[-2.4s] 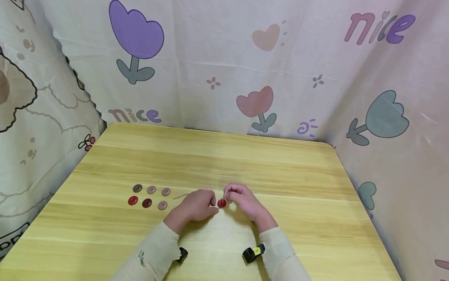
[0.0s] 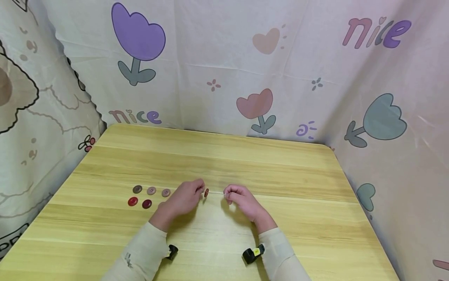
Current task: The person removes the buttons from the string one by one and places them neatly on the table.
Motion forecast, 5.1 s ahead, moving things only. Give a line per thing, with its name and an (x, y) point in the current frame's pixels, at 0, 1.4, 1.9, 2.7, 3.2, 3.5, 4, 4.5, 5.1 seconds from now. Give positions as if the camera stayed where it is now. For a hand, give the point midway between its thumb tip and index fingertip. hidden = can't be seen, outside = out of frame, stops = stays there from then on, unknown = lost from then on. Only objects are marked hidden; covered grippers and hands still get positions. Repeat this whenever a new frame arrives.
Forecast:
red button: (206, 193) (197, 188) (185, 185) (166, 181) (157, 180) (152, 180) (143, 179) (141, 182) (149, 200)
thin string: (213, 193) (209, 191) (203, 190) (196, 188) (193, 189) (191, 188) (189, 188) (191, 195) (190, 194)
left hand: (198, 192) (195, 193) (182, 189) (163, 185) (153, 184) (148, 183) (140, 181) (137, 184) (145, 202)

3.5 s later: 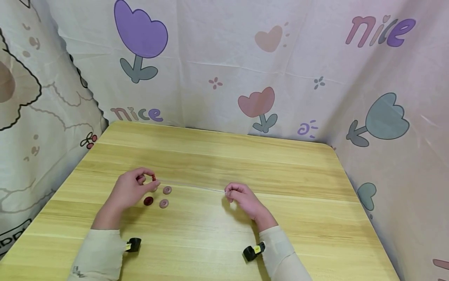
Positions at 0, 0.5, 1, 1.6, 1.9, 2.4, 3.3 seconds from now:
red button: (154, 177) (145, 176) (142, 180) (151, 197) (154, 204) (156, 214) (159, 217)
left hand: (150, 181) (141, 178) (139, 182) (147, 200) (151, 209) (153, 219) (156, 222)

